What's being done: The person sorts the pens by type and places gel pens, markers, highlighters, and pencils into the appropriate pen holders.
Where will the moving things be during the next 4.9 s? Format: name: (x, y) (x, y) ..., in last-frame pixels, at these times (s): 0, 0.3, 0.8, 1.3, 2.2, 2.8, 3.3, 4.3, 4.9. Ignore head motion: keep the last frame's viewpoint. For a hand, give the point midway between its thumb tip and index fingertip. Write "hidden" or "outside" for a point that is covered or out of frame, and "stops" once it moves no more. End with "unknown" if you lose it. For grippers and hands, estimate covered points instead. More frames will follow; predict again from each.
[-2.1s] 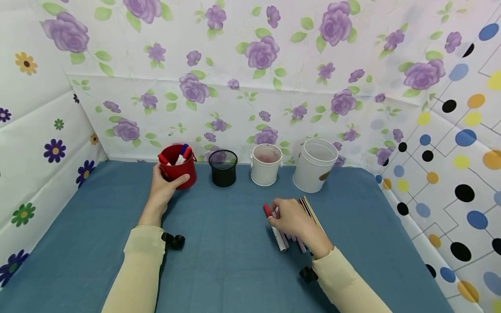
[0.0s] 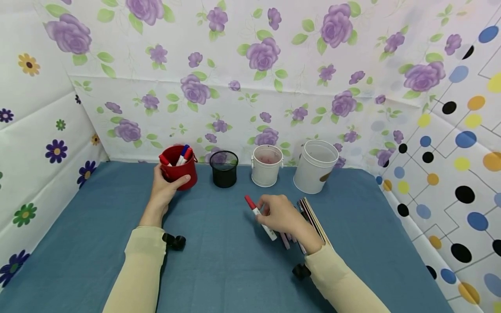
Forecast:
white marker with red cap: (260, 217) (254, 206) (242, 185) (225, 163) (194, 142) (187, 145) (187, 149) (188, 154) (188, 154)
right hand: (254, 212) (249, 202) (238, 181) (223, 161) (194, 139) (187, 141) (187, 150) (206, 153) (238, 161)

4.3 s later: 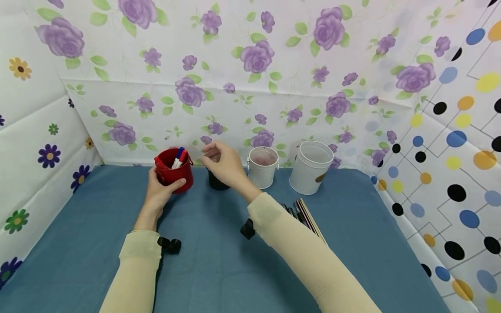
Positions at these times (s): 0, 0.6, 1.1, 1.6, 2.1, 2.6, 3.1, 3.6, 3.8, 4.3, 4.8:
left hand: (171, 170) (162, 161) (159, 155) (154, 150) (170, 143) (199, 152) (209, 159) (213, 161) (213, 162) (215, 166) (218, 167)
right hand: (202, 155) (233, 163) (254, 171) (264, 174) (272, 181) (274, 185) (277, 187) (277, 188) (276, 189) stops

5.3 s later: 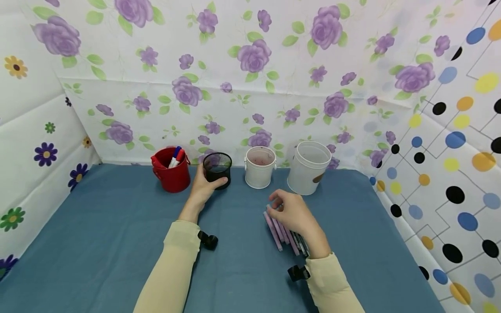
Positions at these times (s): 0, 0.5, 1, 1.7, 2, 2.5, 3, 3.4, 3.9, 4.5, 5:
pink highlighter pen: (273, 231) (273, 232) (269, 232) (261, 226) (259, 218) (253, 193) (238, 160) (225, 149) (224, 156) (221, 161) (219, 163)
right hand: (265, 204) (265, 214) (263, 223) (256, 221) (254, 212) (251, 187) (238, 152) (226, 142) (223, 150) (220, 157) (220, 159)

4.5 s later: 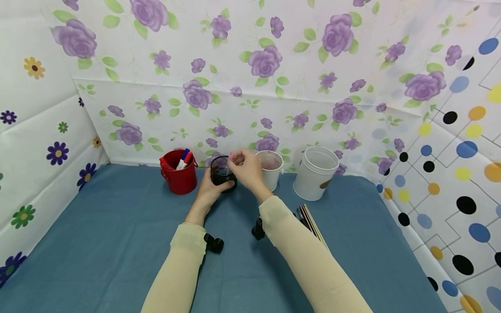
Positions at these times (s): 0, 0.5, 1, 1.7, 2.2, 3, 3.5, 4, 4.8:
pink highlighter pen: (282, 226) (282, 226) (282, 226) (282, 226) (282, 226) (275, 228) (270, 228) (262, 209) (243, 169)
right hand: (228, 160) (228, 162) (247, 166) (269, 203) (272, 212) (268, 222) (263, 222) (256, 201) (242, 161)

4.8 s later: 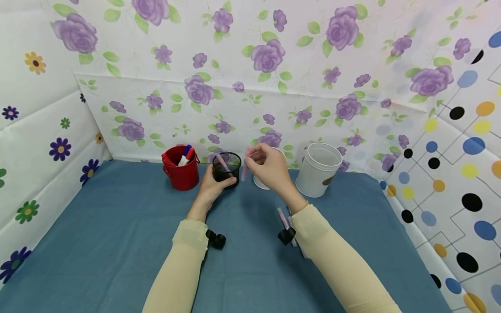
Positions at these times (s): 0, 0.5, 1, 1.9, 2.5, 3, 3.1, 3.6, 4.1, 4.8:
pink highlighter pen: (245, 166) (235, 155) (232, 156) (230, 162) (231, 163) (220, 163) stops
right hand: (244, 157) (235, 145) (232, 146) (229, 155) (230, 157) (232, 157) (235, 157) (262, 176) (275, 198) (276, 211)

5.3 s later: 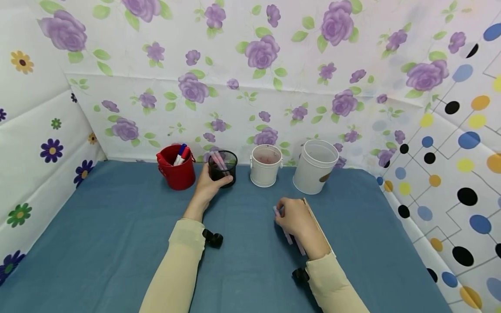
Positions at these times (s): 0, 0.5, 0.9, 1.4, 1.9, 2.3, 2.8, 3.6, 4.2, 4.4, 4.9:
pink highlighter pen: (283, 225) (280, 227) (277, 228) (272, 222) (265, 201) (256, 176) (244, 152) (231, 151) (228, 156) stops
right hand: (273, 211) (271, 216) (268, 218) (263, 215) (259, 194) (253, 172) (242, 147) (229, 144) (227, 151) stops

